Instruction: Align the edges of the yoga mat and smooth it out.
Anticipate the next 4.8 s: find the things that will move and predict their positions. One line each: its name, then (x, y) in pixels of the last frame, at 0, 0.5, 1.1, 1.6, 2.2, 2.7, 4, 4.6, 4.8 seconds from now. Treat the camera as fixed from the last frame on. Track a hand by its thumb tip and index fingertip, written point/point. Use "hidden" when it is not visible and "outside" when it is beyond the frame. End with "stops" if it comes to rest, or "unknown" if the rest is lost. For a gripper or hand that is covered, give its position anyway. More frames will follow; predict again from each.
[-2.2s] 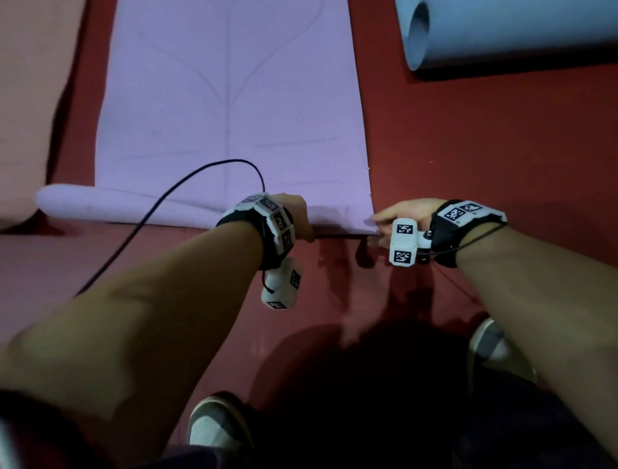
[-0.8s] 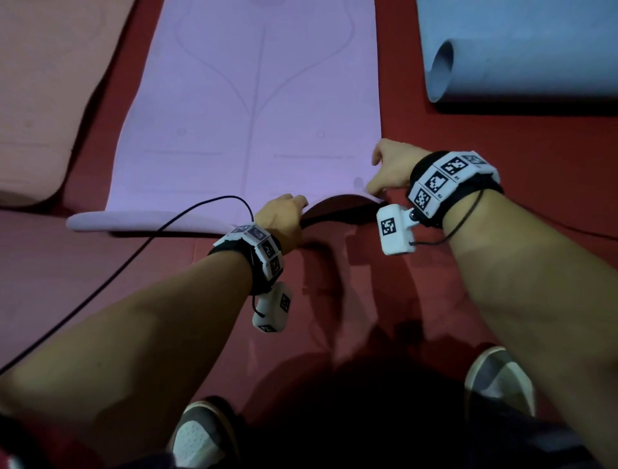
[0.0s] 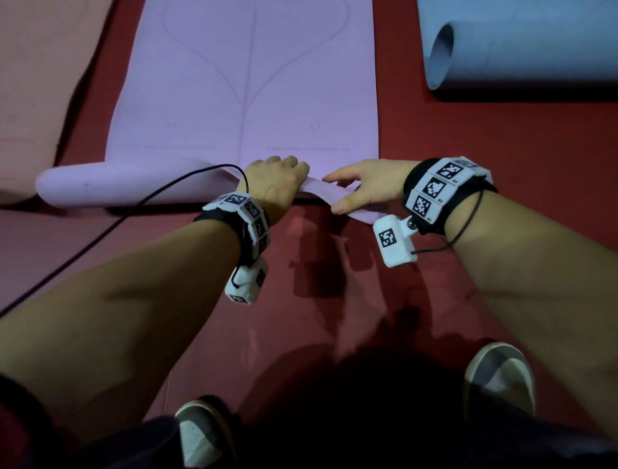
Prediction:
purple yoga mat: (247, 99) (245, 99) (242, 101) (242, 97) (244, 101) (245, 98) (225, 66) (213, 102) (214, 95)
left hand: (291, 179)/(295, 173) (307, 193)/(297, 173) (308, 203)/(299, 185) (301, 177)/(293, 172) (309, 191)/(297, 183) (308, 187)/(299, 180) (166, 214)/(166, 202) (155, 227)/(158, 216) (153, 210)/(156, 203)
right hand: (332, 211)/(325, 183) (336, 178)/(332, 164) (335, 189)/(328, 173) (327, 176)/(334, 167) (329, 174)/(342, 173) (326, 182)/(349, 173) (245, 178)/(247, 182) (214, 210)/(205, 204) (218, 196)/(206, 190)

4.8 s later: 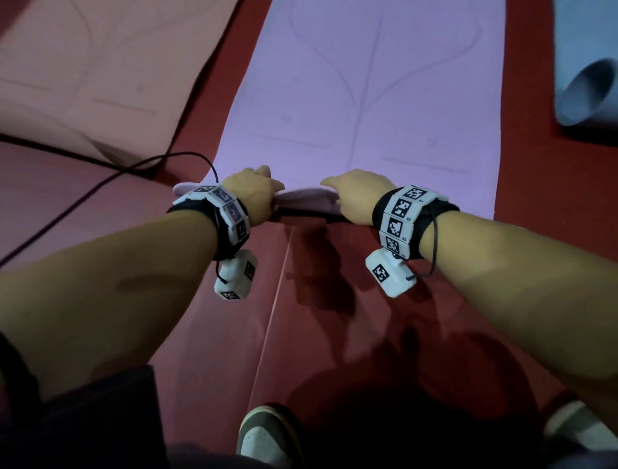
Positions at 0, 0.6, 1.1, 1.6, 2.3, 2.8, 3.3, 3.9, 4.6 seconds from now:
purple yoga mat: (367, 102) (380, 95) (378, 104) (379, 103) (376, 108) (369, 115) (365, 102) (343, 95) (343, 95)
left hand: (275, 203)/(275, 195) (272, 176)/(281, 169) (282, 179)/(288, 180) (277, 181)/(284, 180) (310, 195)/(286, 199) (242, 194)/(225, 203) (220, 214)/(213, 217) (198, 190)/(204, 170) (224, 148)/(231, 163)
right hand: (343, 200)/(329, 192) (337, 184)/(332, 155) (334, 167)/(336, 191) (319, 199)/(331, 199) (322, 202)/(330, 196) (316, 215)/(325, 206) (288, 236)/(309, 220) (200, 192)/(216, 167) (234, 167)/(228, 141)

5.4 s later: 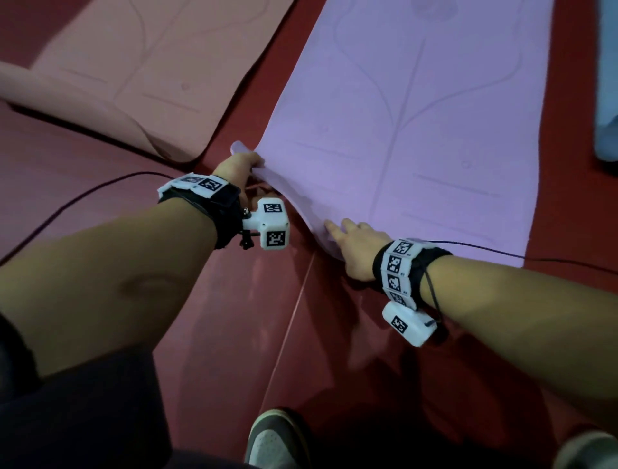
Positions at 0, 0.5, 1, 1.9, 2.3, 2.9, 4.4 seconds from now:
purple yoga mat: (408, 126) (411, 107) (423, 81) (399, 126) (395, 143) (384, 167) (380, 171)
left hand: (268, 169)/(266, 174) (323, 196)/(325, 213) (357, 118)/(368, 120) (327, 181)/(324, 185) (286, 189)/(246, 190) (288, 261)/(263, 234) (332, 276)/(308, 239)
right hand: (349, 263)/(329, 221) (418, 247)/(405, 241) (487, 157)/(466, 138) (387, 278)/(389, 229) (372, 269)/(375, 251) (369, 287)/(368, 250) (451, 324)/(467, 311)

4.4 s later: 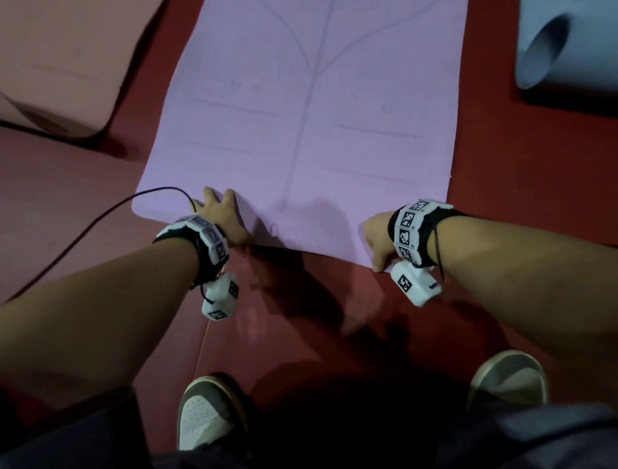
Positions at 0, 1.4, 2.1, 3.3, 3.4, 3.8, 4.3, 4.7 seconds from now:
purple yoga mat: (309, 126) (310, 123) (311, 30) outside stops
left hand: (256, 239)/(229, 205) (248, 225)/(221, 202) (279, 159)/(269, 145) unknown
right hand: (373, 271)/(385, 256) (310, 242)/(326, 225) (349, 148)/(351, 145) unknown

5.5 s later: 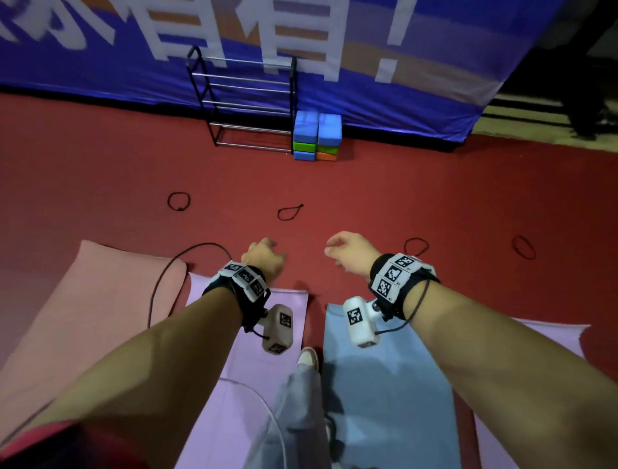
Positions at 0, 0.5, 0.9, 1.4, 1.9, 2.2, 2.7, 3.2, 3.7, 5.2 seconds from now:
purple yoga mat: (246, 396) (246, 396) (246, 396) (246, 396) (246, 396) (246, 396) (246, 396) (237, 371) stops
left hand: (284, 255)/(274, 245) (256, 186)/(247, 187) (222, 177)/(214, 184) (259, 228)/(257, 237) (287, 266)/(286, 273) (291, 271)/(290, 281) (284, 279)/(283, 288) (288, 276)/(287, 280) (284, 275)/(281, 277) (270, 276)/(262, 282)
right hand: (323, 249)/(325, 245) (277, 165)/(278, 166) (242, 149)/(242, 149) (248, 198)/(248, 197) (263, 242)/(261, 243) (266, 257)/(264, 261) (270, 276)/(268, 288) (276, 268)/(277, 272) (268, 269)/(268, 276) (225, 267)/(216, 269)

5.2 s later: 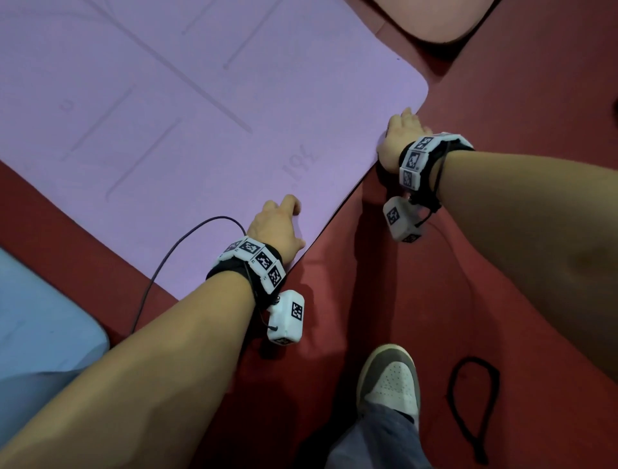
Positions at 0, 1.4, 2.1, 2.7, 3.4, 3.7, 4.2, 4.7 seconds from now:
purple yoga mat: (198, 116) (87, 246) (110, 237) (142, 191) (149, 173) (154, 173) (141, 190) (148, 187)
left hand: (302, 241)/(296, 213) (238, 330)/(219, 301) (215, 334)/(221, 319) (232, 287)/(200, 243) (216, 261)/(207, 231) (209, 253)/(216, 244) (238, 284)/(224, 246) (215, 265)/(212, 246)
right hand: (389, 139)/(396, 120) (249, 323)/(237, 283) (258, 284)/(240, 269) (249, 250)/(242, 239) (227, 252)/(224, 232) (235, 238)/(238, 230) (230, 277)/(215, 233) (213, 266)/(233, 229)

